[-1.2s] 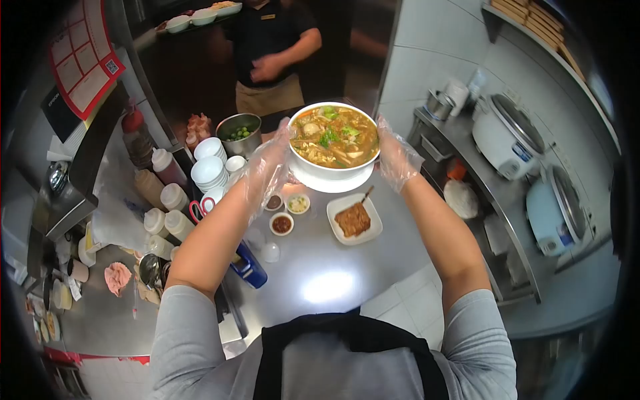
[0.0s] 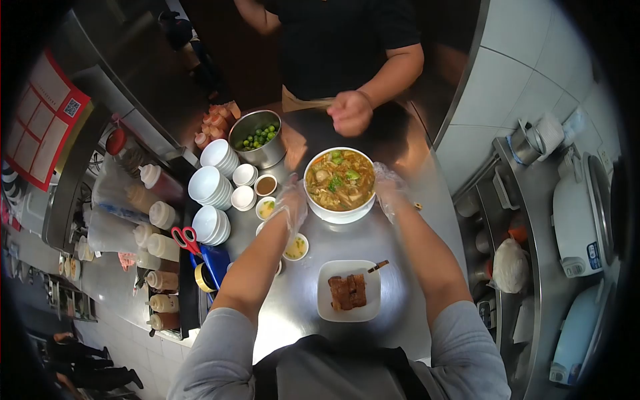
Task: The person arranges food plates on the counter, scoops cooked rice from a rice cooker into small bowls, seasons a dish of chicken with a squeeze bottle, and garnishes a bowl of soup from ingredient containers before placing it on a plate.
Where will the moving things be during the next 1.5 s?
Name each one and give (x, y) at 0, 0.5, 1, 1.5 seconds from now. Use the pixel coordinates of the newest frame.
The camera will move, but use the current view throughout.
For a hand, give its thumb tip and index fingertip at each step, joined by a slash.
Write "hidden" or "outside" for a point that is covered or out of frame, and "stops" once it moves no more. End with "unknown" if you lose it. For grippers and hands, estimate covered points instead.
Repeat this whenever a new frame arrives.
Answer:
left hand: (300, 180)/(300, 178) (264, 346)/(258, 334) (264, 361)/(259, 349) (247, 352)/(238, 342)
right hand: (376, 169)/(378, 167) (430, 286)/(431, 279) (321, 349)/(321, 344) (310, 347)/(315, 344)

